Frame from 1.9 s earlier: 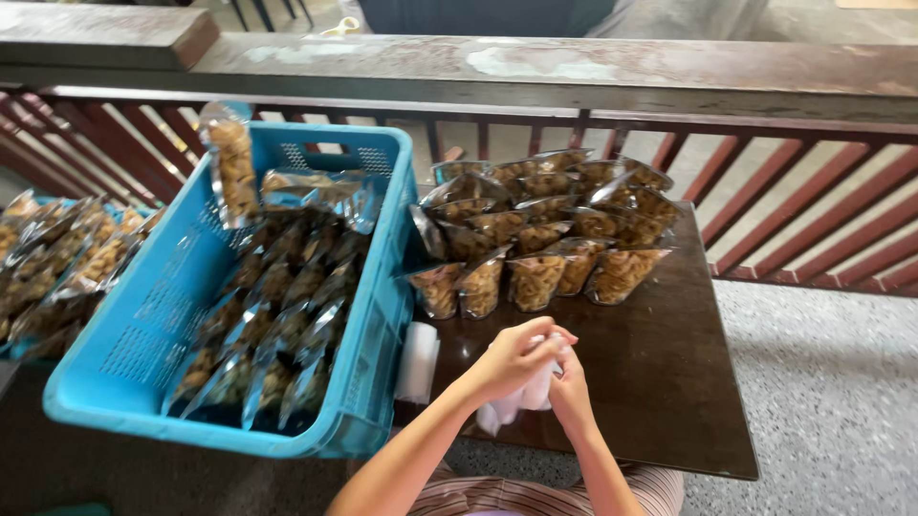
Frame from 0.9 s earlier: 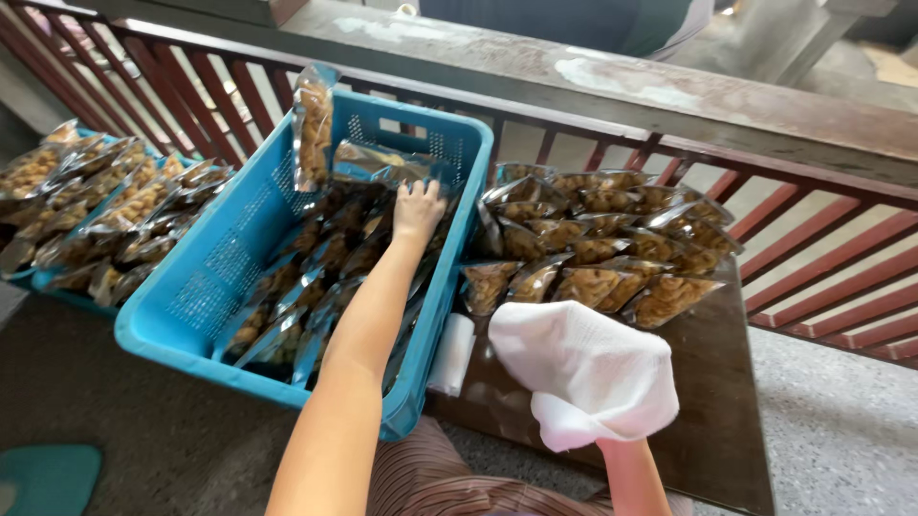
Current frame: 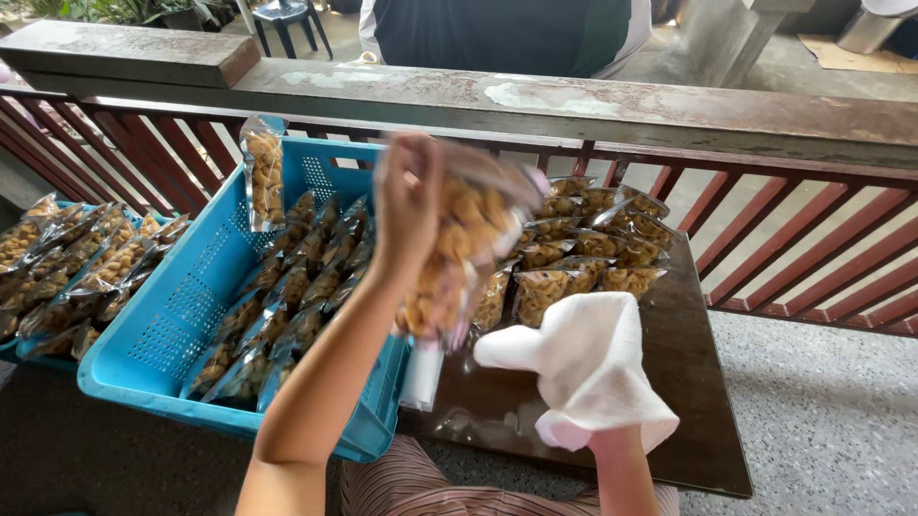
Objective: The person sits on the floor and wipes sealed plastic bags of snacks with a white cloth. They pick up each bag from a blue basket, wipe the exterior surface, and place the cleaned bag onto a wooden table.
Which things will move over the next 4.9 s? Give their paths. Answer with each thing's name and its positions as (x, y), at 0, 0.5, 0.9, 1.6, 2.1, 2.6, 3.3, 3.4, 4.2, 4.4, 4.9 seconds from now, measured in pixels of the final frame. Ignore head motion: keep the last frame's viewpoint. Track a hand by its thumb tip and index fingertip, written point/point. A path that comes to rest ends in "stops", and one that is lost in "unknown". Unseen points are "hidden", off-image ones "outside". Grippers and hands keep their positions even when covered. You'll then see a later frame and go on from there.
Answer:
white cloth: (591, 370) (617, 397) (621, 376) (588, 368) (582, 344) (588, 332) (585, 344) (584, 342) (612, 354) (587, 365) (570, 344)
clear and silver snack bag: (462, 247) (526, 397) (537, 399) (511, 405) (500, 409) (506, 410) (498, 400) (501, 399) (518, 385) (507, 384) (499, 397)
left hand: (433, 152)/(435, 152) (553, 310)/(546, 308) (559, 325)/(542, 320) (516, 340)/(510, 324) (515, 338)/(509, 332) (520, 334)/(531, 337) (512, 317)/(527, 322) (516, 323)/(531, 323) (512, 320)/(512, 320) (511, 323)/(514, 325) (510, 325)/(512, 329)
right hand: (567, 342)/(567, 328) (591, 352)/(596, 340) (608, 357)/(616, 339) (574, 346)/(583, 328) (524, 344)/(542, 330) (527, 336)/(539, 321) (542, 352)/(540, 340) (539, 352)/(541, 338) (573, 356)/(578, 334) (565, 368)/(565, 345) (540, 375)/(541, 349)

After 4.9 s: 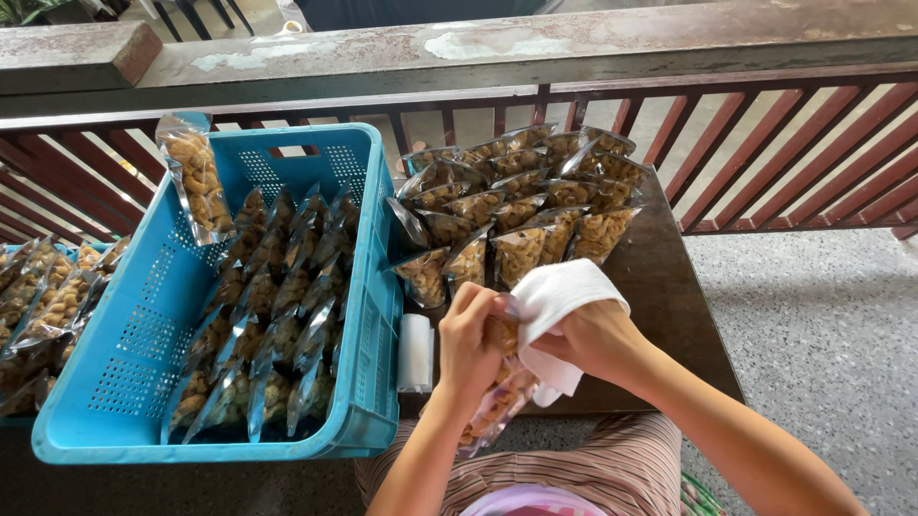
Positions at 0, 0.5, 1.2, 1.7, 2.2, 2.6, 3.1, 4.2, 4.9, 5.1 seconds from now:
white cloth: (562, 308) (595, 326) (550, 325) (560, 307) (544, 313) (521, 335) (575, 357) (524, 384) (524, 317) (533, 367)
clear and silver snack bag: (499, 380) (502, 361) (507, 301) (515, 336) (518, 350) (513, 372) (504, 325) (450, 290) (492, 261) (499, 268)
left hand: (497, 301)/(501, 305) (477, 287)/(478, 297) (508, 305)/(490, 272) (491, 353)/(507, 293) (497, 360)/(527, 316) (506, 356)/(524, 329) (492, 326)/(534, 328) (389, 300)/(427, 269) (466, 294)/(491, 262) (508, 306)/(500, 287)
right hand: (536, 345)/(533, 319) (572, 358)/(570, 331) (517, 359)/(514, 324) (539, 292)/(524, 286) (521, 271)/(507, 292) (528, 308)/(523, 305) (575, 326)/(557, 315) (505, 367)/(513, 327) (507, 331)/(506, 298) (516, 281)/(526, 272)

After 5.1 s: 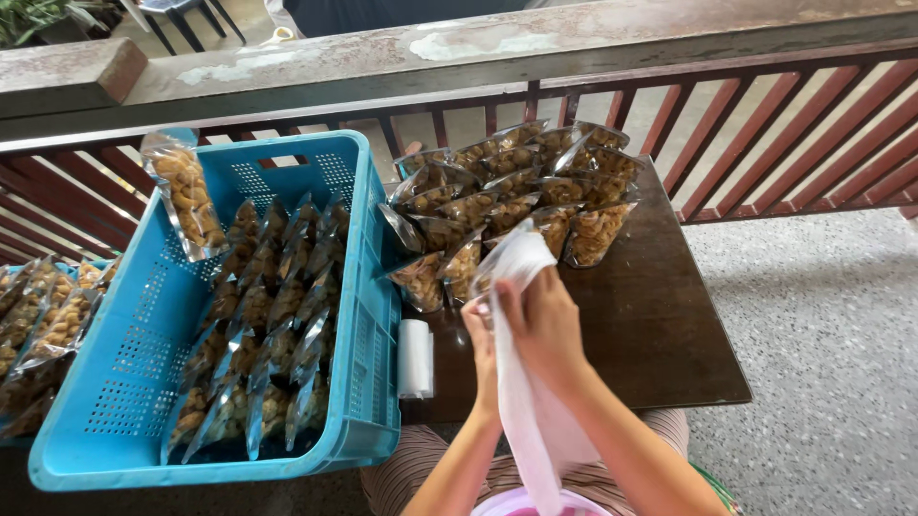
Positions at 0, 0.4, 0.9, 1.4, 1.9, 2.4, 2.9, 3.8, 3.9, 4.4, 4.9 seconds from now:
white cloth: (531, 373) (558, 405) (607, 351) (597, 344) (528, 282) (454, 299) (518, 309) (518, 354) (581, 384) (658, 397) (602, 395)
clear and silver snack bag: (495, 272) (515, 286) (600, 259) (580, 251) stops
clear and silver snack bag: (185, 195) (185, 195) (185, 195) (185, 195) (185, 195) (185, 195) (156, 168) (463, 384) (504, 428) (555, 467) (547, 499)
left hand: (502, 312)/(494, 292) (498, 287)/(495, 274) (579, 254)/(583, 235) (585, 287)/(566, 259) (509, 245)/(508, 240) (313, 208)/(301, 207) (166, 157)/(123, 139) (394, 313)/(402, 308) (447, 344)/(456, 338) (537, 376)/(533, 376) (530, 382)/(545, 371)
right hand: (510, 286)/(520, 276) (533, 356)/(555, 339) (598, 275)/(609, 251) (594, 279)/(608, 265) (557, 300)/(565, 280) (446, 287)/(443, 281) (508, 325)/(508, 315) (471, 339)/(464, 310) (537, 363)/(525, 331) (616, 409)/(632, 388) (579, 406)/(576, 380)

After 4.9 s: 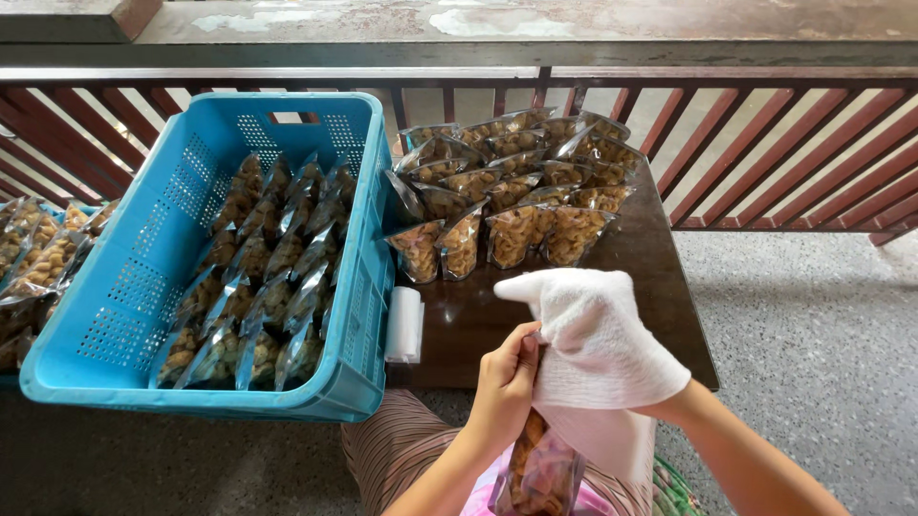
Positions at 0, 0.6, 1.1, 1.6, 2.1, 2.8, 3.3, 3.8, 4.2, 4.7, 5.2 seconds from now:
white cloth: (600, 358) (593, 328) (615, 308) (566, 334) (571, 327) (554, 361) (532, 314) (538, 329) (510, 332) (509, 364) (531, 353)
clear and silver snack bag: (539, 451) (529, 412) (510, 393) (498, 411) (507, 418) (518, 316) (484, 322) (488, 334) (463, 277) (461, 277) (452, 271)
left hand: (536, 338)/(551, 330) (514, 314)/(529, 303) (494, 313)/(504, 301) (512, 323)/(519, 316) (507, 334)/(516, 330) (465, 266)/(443, 245) (465, 332)/(490, 270) (490, 344)/(501, 286) (471, 317)/(472, 276) (449, 319)/(461, 280) (427, 308)/(441, 267)
right hand: (577, 368)/(576, 343) (572, 353)/(571, 329) (582, 324)/(580, 300) (557, 348)/(550, 323) (545, 354)/(539, 329) (528, 345)/(524, 331) (495, 315)/(497, 293) (500, 318)/(499, 298) (490, 334)/(488, 314) (483, 364)/(499, 313) (503, 362)/(526, 318)

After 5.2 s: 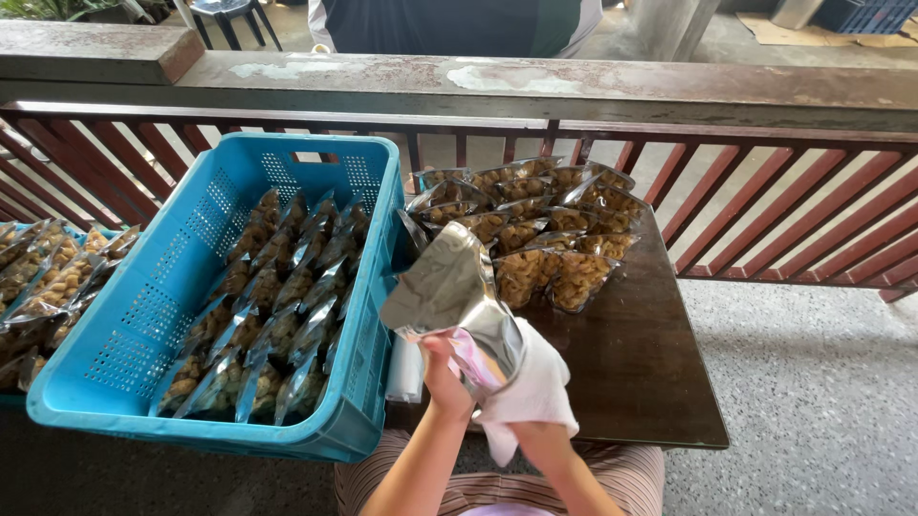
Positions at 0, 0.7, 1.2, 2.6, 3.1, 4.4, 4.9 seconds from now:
white cloth: (531, 390) (553, 332) (543, 403) (530, 372) (441, 337) (549, 366) (548, 394)
clear and silver snack bag: (456, 304) (503, 303) (497, 313) (541, 276) stops
clear and silver snack bag: hidden hidden hidden hidden hidden (456, 370) (492, 370)
left hand: (431, 338)/(446, 299) (463, 319)/(489, 284) (471, 322)/(478, 291) (526, 293)/(526, 289) (361, 270)/(354, 269) (450, 285)/(446, 294) (507, 300)/(494, 280)
right hand: (503, 397)/(527, 354) (502, 349)/(504, 314) (505, 388)/(516, 356) (548, 319)/(538, 300) (443, 304)/(440, 272) (527, 389)/(526, 336) (519, 382)/(514, 358)

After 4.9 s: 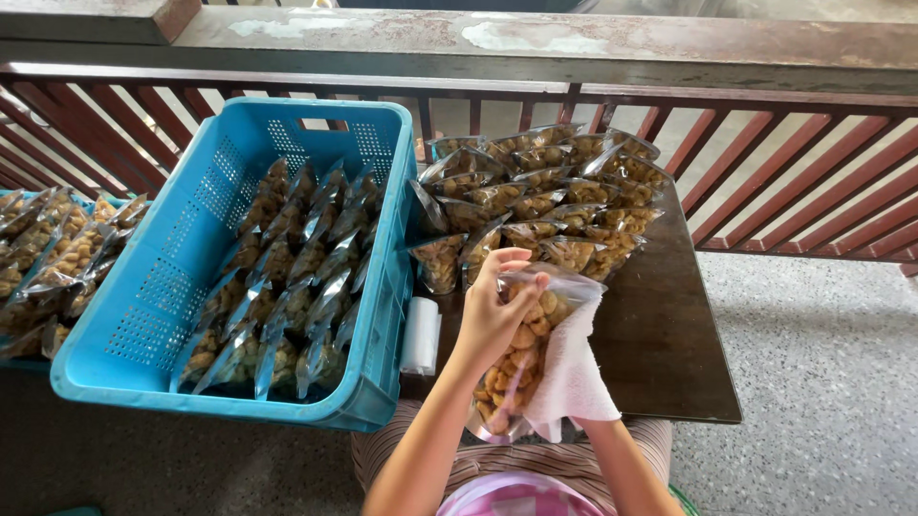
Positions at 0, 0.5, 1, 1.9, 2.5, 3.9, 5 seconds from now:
white cloth: (574, 373) (606, 342) (594, 339) (623, 333) (611, 338) (586, 414) (547, 370)
clear and silver snack bag: (524, 351) (503, 358) (515, 403) (520, 386) (507, 379) (531, 330) (494, 272)
left hand: (540, 280)/(526, 259) (503, 285)/(498, 278) (535, 302)/(549, 294) (530, 301)/(540, 290) (532, 303)/(528, 300) (467, 249)/(453, 233) (487, 328)/(503, 307)
right hand: (545, 360)/(538, 336) (560, 382)/(570, 335) (543, 371)/(542, 312) (584, 372)/(565, 318) (585, 380)/(559, 335) (532, 391)/(535, 363) (494, 359)/(495, 340)

